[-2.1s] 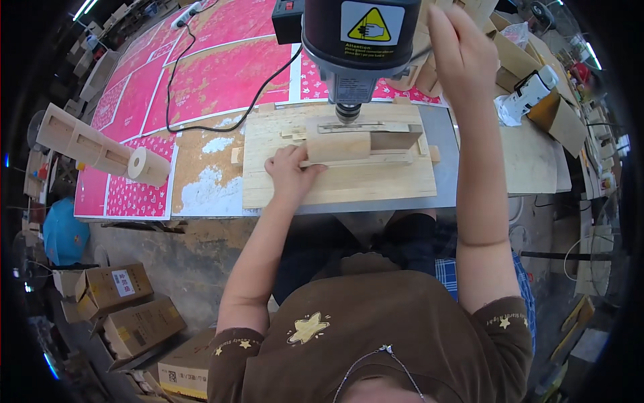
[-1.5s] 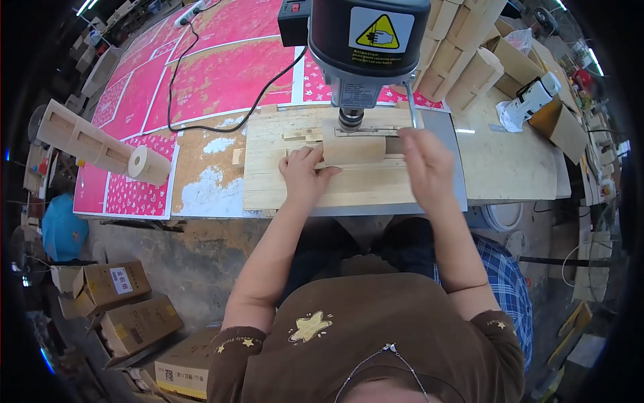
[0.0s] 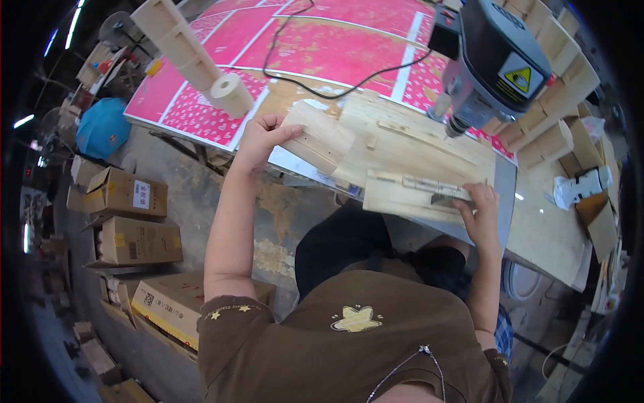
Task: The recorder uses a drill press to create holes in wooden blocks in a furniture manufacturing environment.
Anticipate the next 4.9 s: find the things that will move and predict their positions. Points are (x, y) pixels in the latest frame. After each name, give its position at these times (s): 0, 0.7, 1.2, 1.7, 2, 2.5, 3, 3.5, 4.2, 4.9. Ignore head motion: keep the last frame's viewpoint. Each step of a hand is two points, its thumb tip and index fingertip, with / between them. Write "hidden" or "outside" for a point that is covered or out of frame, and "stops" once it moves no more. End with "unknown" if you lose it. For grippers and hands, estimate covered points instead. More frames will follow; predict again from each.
slotted wooden cylinder block: (317, 138) (216, 73) stops
slotted wooden cylinder block: hidden hidden hidden (572, 144) (561, 142) (513, 209) (359, 163) (390, 176) (420, 148) (419, 149)
wooden jig with metal guide: (419, 197) (415, 195) (427, 187) (438, 191) (438, 191) (438, 190) (438, 189) (428, 192) (439, 162) (439, 164)
left hand: (299, 130)/(298, 125) (218, 68)/(206, 63) (216, 61)/(207, 62) (305, 118)/(297, 118) (352, 168)/(347, 158) (443, 203)/(447, 162) (352, 149)/(333, 124) (385, 159)/(368, 143) (397, 172)/(392, 139) (393, 168)/(394, 139)
right hand: (458, 203)/(465, 189) (452, 206)/(460, 190) (457, 201)/(466, 186) (557, 134)/(576, 130) (546, 138)/(564, 130) (485, 241)/(534, 194) (452, 203)/(471, 172) (455, 195)/(464, 181) (456, 167)/(466, 151) (545, 68)/(540, 73)

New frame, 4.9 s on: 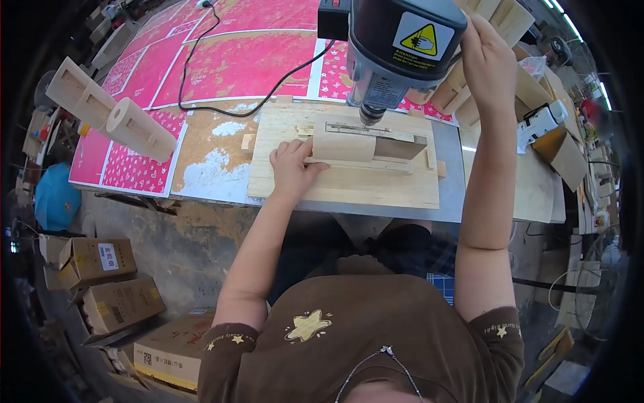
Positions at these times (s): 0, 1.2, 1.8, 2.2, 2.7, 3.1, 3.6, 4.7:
slotted wooden cylinder block: (344, 142) (364, 145) (364, 146) (368, 144) (341, 152) (272, 172) (305, 175) (342, 142)
wooden jig with metal guide: (372, 149) (390, 152) (391, 152) (393, 151) (377, 159) (368, 174) (371, 181) (369, 150)
drill press feed lever with red knob: (469, 32) (462, 66) (426, 125) (461, 24) (463, 32) stops
left hand: (324, 168)/(317, 139) (341, 167)/(337, 138) (343, 166)/(337, 138) (353, 165)/(341, 137) (320, 171)/(315, 150) (258, 185)/(245, 185) (289, 156)/(282, 173) (325, 170)/(317, 140)
right hand: (462, 18)/(459, 26) (468, 40)/(468, 51) (408, 142)/(410, 138) (458, 9)/(456, 19) (411, 160)/(416, 148) (412, 175)/(416, 162) (407, 180)/(410, 166) (422, 113)/(431, 99)

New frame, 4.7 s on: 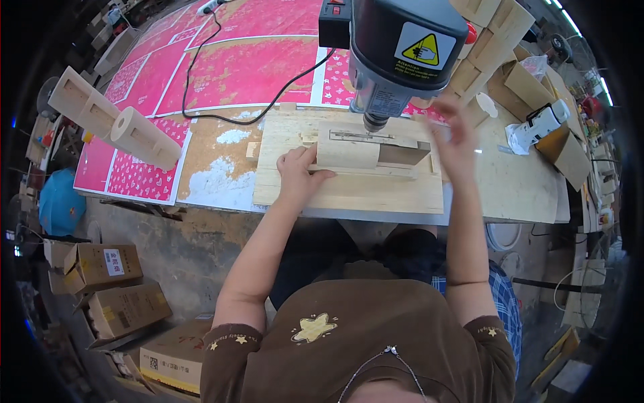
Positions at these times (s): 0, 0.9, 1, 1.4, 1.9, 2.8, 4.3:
slotted wooden cylinder block: (348, 148) (350, 146) (350, 146) (370, 148) (369, 147) (369, 148) (351, 147)
wooden jig with metal guide: (375, 155) (379, 153) (379, 153) (397, 155) (396, 154) (396, 155) (378, 154)
drill press feed lever with red knob: (469, 37) (431, 129) (431, 129) (459, 49) (441, 123) (467, 39) (467, 39)
left hand: (331, 176)/(323, 146) (332, 171)/(325, 154) (332, 171)/(326, 153) (349, 173)/(341, 144) (351, 173)/(342, 143) (353, 170)/(343, 148) (339, 176)/(323, 141)
right hand: (428, 119)/(437, 104) (418, 144)/(416, 137) (418, 144)/(416, 138) (464, 19)/(464, 30) (438, 139)/(434, 145) (413, 130)/(422, 112) (395, 155)/(400, 136)

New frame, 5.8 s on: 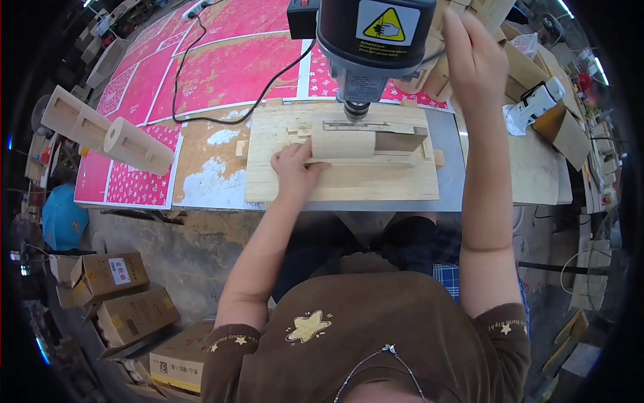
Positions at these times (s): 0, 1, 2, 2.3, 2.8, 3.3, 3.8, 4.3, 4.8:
slotted wooden cylinder block: (343, 138) (358, 139) (281, 176) (293, 179) (107, 126) (102, 118) (98, 122) stops
slotted wooden cylinder block: (470, 94) (470, 94) (470, 94) (470, 94) (470, 94) (470, 94) (470, 94) (473, 104) (470, 173)
wooden jig with metal guide: (371, 142) (385, 143) (370, 174) (358, 178) (358, 181) (361, 180) (369, 172) (378, 177) (360, 185)
drill press feed lever with red knob: (443, 49) (439, 85) (446, 16) stops
left hand: (326, 167)/(317, 138) (338, 167)/(327, 136) (263, 175)/(258, 176) (275, 171)/(268, 183) (111, 123)/(92, 123) (105, 107)/(93, 110) (326, 210)/(319, 178) (348, 208)/(341, 187) (369, 215)/(352, 160)
right hand: (448, 19)/(448, 30) (444, 79)/(439, 76) (401, 166)/(406, 152) (392, 173)/(398, 156) (398, 172)/(403, 157) (396, 177)/(402, 160) (434, 133)/(443, 110) (472, 98)/(485, 81) (469, 221)/(521, 158)

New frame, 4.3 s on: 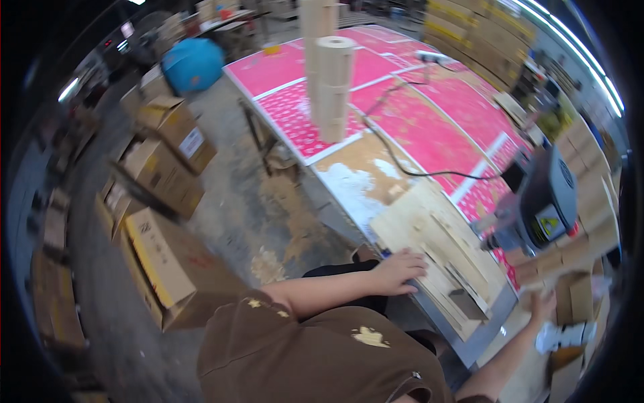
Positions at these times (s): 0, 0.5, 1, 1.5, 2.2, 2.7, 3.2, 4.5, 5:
slotted wooden cylinder block: (533, 299) (507, 331) (400, 235) (435, 271) (448, 245) (446, 246) (445, 245) (474, 257) (476, 249)
wooden jig with metal guide: (450, 290) (457, 282) (448, 285) (448, 289) (462, 263) (460, 265) (460, 264) (485, 275) (485, 269)
drill press feed lever with red knob: (572, 231) (572, 231) (572, 231) (572, 231) (572, 231) (576, 223) (522, 265) (517, 272) (536, 258)
left hand: (412, 292)/(424, 274) (446, 303)/(465, 265) (402, 218)/(396, 197) (429, 265)/(429, 232) (423, 253)/(436, 229) (422, 251)/(435, 231) (422, 247)/(433, 233) (446, 267)/(455, 247) (450, 261)/(453, 244)
right hand: (537, 295)/(554, 289) (488, 354)/(541, 341) (467, 299)/(494, 288) (459, 298)/(476, 288) (474, 275)/(490, 265) (578, 204)/(570, 206) (506, 278)/(507, 272) (509, 279)/(510, 269) unknown

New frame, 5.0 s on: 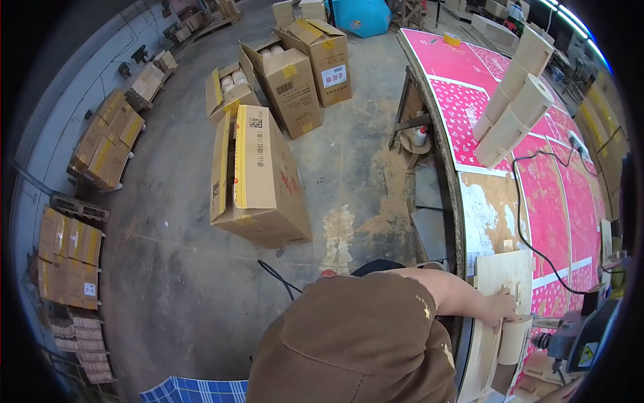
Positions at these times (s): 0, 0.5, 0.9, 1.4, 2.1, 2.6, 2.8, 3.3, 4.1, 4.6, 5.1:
slotted wooden cylinder block: (514, 341) (508, 340) (501, 309) (506, 272) (494, 340) (506, 322) (504, 320) (507, 322) (503, 327) (503, 332) (499, 339)
wooden jig with metal guide: (507, 362) (503, 359) (491, 346) (478, 351) (483, 355) (502, 344) (498, 343) (501, 345) (497, 350) (499, 353) (493, 357)
drill press feed lever with red knob: (548, 381) (567, 379) hidden hidden hidden hidden hidden (557, 387) (560, 386) (545, 379) (529, 381)
left hand: (492, 335)/(505, 324) (490, 335)/(500, 318) (487, 300)/(496, 290) (506, 258)/(498, 258) (504, 317)/(494, 316) (484, 314)/(508, 300) (484, 313)/(505, 302) (491, 313)/(504, 305) (486, 317)/(502, 309) (486, 324)/(503, 315) (482, 328)/(501, 318)

